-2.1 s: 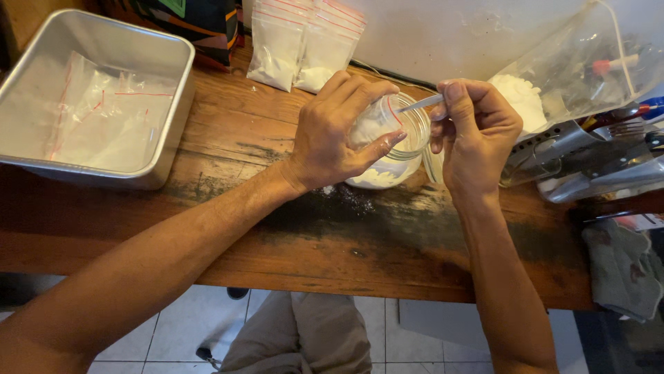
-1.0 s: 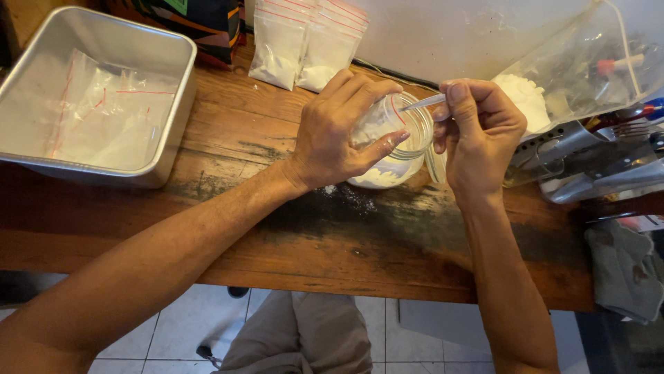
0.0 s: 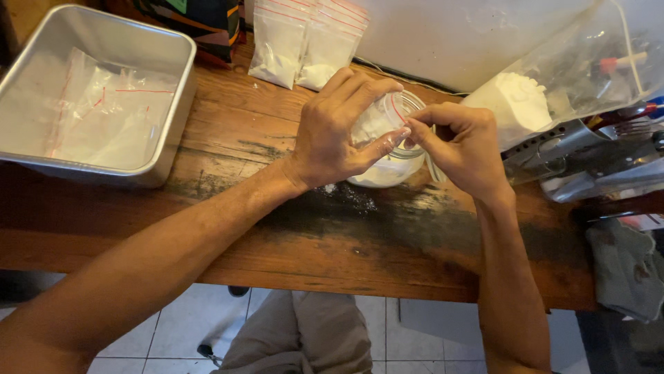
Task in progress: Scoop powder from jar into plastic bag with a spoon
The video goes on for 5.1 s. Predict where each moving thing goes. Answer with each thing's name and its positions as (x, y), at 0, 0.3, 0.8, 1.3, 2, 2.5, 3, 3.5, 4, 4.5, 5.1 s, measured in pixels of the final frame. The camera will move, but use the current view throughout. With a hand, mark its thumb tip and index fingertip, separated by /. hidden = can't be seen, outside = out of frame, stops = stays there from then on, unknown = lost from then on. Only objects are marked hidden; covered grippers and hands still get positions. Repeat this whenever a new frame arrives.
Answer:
metal spoon: (411, 135) (412, 125) (470, 90) (424, 101) (426, 102) stops
right hand: (405, 125)/(405, 132) (421, 101)/(414, 111) (528, 65)/(504, 84) (463, 79)/(453, 85) (464, 80)/(456, 85) (465, 80)/(456, 85) (466, 81)/(458, 86) (463, 82)/(456, 87) (461, 85)/(454, 90) (466, 85)/(457, 90) (454, 95)/(452, 96)

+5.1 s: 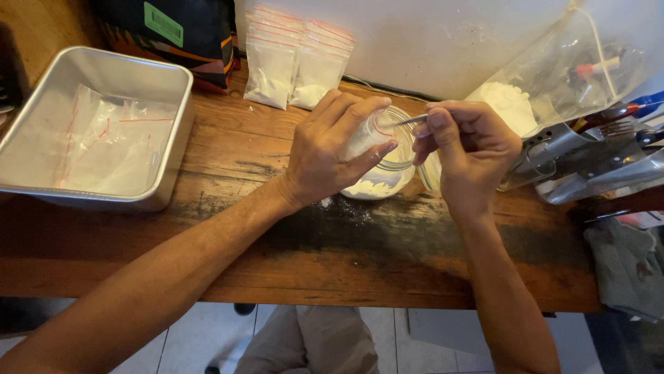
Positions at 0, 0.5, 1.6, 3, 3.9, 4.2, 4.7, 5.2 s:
metal spoon: (411, 121) (414, 121) (392, 141) (407, 106) (425, 87) (416, 77) (392, 91) (391, 91)
small clear zip bag with red seal: (368, 135) (368, 136) (317, 87) (331, 84) (357, 119) stops
left hand: (393, 137)/(390, 101) (393, 140)/(390, 100) (332, 76)/(336, 72) (345, 80)/(343, 61) (384, 129)/(375, 86) (387, 131)/(376, 89) (389, 132)/(375, 93) (386, 128)/(368, 89)
right hand: (435, 110)/(433, 111) (443, 107)/(437, 111) (400, 121)/(397, 123) (409, 82)/(405, 103) (438, 54)/(434, 69) (439, 46)/(426, 60) (409, 64)/(397, 79) (410, 63)/(398, 78)

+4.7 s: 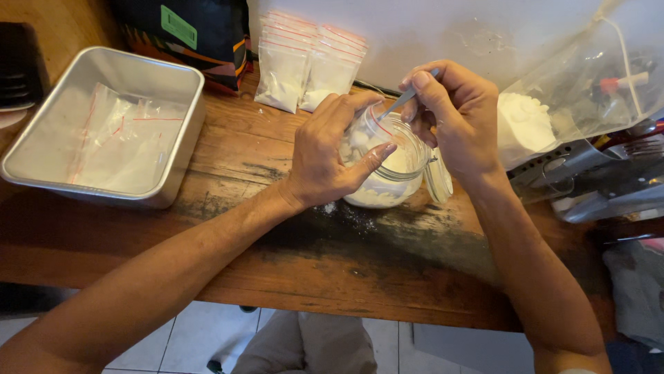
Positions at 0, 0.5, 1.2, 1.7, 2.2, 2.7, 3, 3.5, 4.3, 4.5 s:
metal spoon: (399, 102) (398, 102) (393, 105) (394, 104) (399, 106) (400, 110) (396, 109) (427, 83) (389, 134) (381, 145)
small clear zip bag with red seal: (365, 135) (364, 133) (360, 132) (359, 132) (360, 133) (361, 133) (362, 134) (353, 120) (318, 84) (329, 89)
left hand: (394, 144)/(381, 104) (392, 139)/(375, 99) (387, 139)/(370, 98) (387, 139)/(372, 100) (387, 138)/(373, 101) (388, 138)/(373, 101) (388, 139)/(375, 101) (378, 124)/(368, 88) (327, 79)/(329, 68) (348, 91)/(333, 63)
right hand: (418, 75)/(405, 90) (419, 75)/(407, 89) (411, 80)/(401, 97) (417, 83)/(405, 93) (429, 85)/(416, 93) (426, 90)/(411, 101) (427, 92)/(410, 98) (470, 66)/(454, 73) (368, 149)/(374, 157) (381, 131)/(374, 137)

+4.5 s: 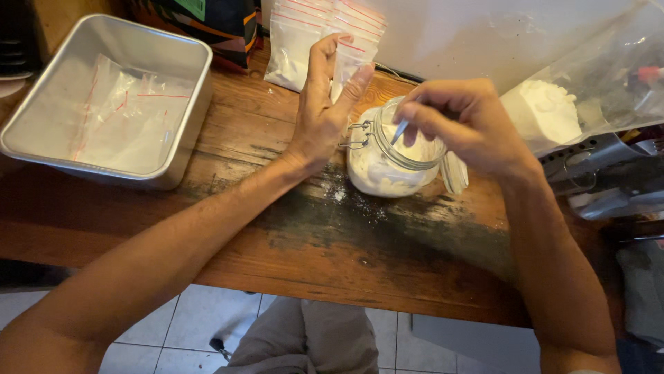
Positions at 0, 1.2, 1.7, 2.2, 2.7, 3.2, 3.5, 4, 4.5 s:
metal spoon: (399, 131) (431, 85) (427, 89) (424, 92) (426, 92) (429, 91) (422, 94) (430, 92) (430, 93)
small clear zip bag with red seal: (348, 69) (387, 116) (385, 118) stops
left hand: (368, 71)/(352, 39) (414, 134)/(401, 83) stops
right hand: (402, 115)/(393, 122) (458, 55)/(441, 75) (457, 60)/(438, 79) (452, 64)/(435, 81) (453, 65)/(436, 82) (460, 64)/(444, 81) (447, 67)/(429, 85) (456, 66)/(440, 82) (461, 67)/(443, 84)

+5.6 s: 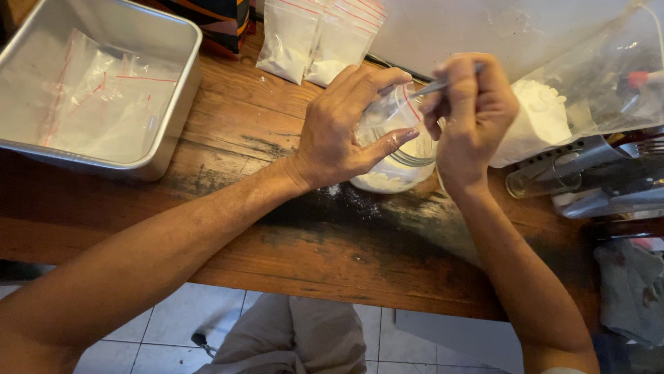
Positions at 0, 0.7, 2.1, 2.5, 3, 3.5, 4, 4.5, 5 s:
metal spoon: (430, 88) (425, 90) (429, 92) (436, 85) (431, 82) (482, 59) (431, 118) (419, 127) (408, 135)
small clear zip bag with red seal: (388, 116) (387, 117) (390, 117) (400, 112) (401, 113) (399, 110) (390, 105) (388, 103) (383, 98)
left hand: (416, 131)/(407, 81) (417, 130)/(407, 81) (418, 131)/(414, 82) (429, 128)/(424, 71) (426, 127)/(424, 71) (420, 123)/(420, 71) (419, 117)/(411, 59) (411, 119)/(393, 61) (400, 112)/(383, 67)
right hand: (460, 65)/(440, 80) (453, 62)/(434, 80) (461, 63)/(442, 78) (487, 52)/(459, 65) (476, 53)/(450, 67) (545, 7)/(517, 33) (458, 105)/(447, 104) (432, 122)/(436, 125) (429, 74)/(435, 51)

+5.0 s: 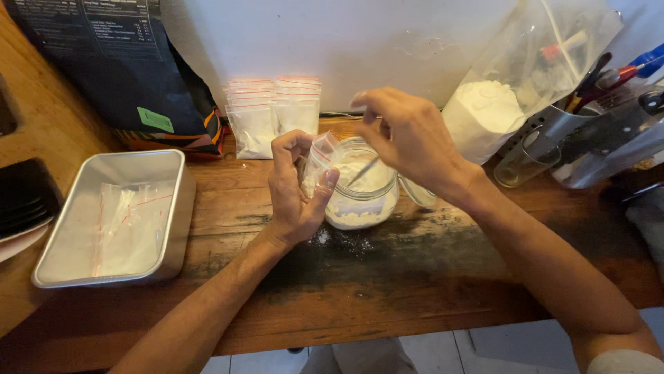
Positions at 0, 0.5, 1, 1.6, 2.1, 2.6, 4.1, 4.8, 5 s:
small clear zip bag with red seal: (319, 163) (317, 171) (312, 174) (323, 160) (339, 155) (308, 141) hidden hidden hidden
left hand: (334, 169)/(312, 140) (314, 174)/(317, 152) (312, 169)/(311, 153) (315, 149)/(319, 144) (343, 165)/(333, 148) (284, 120)/(297, 124) (202, 99)/(190, 88) (163, 226)/(150, 207) (149, 223)/(141, 208)
right hand: (357, 127)/(352, 110) (328, 159)/(316, 133) (327, 163)/(339, 156) (338, 147)/(337, 140) (349, 129)/(351, 125) (369, 114)/(374, 112) (414, 131)/(403, 127) stops

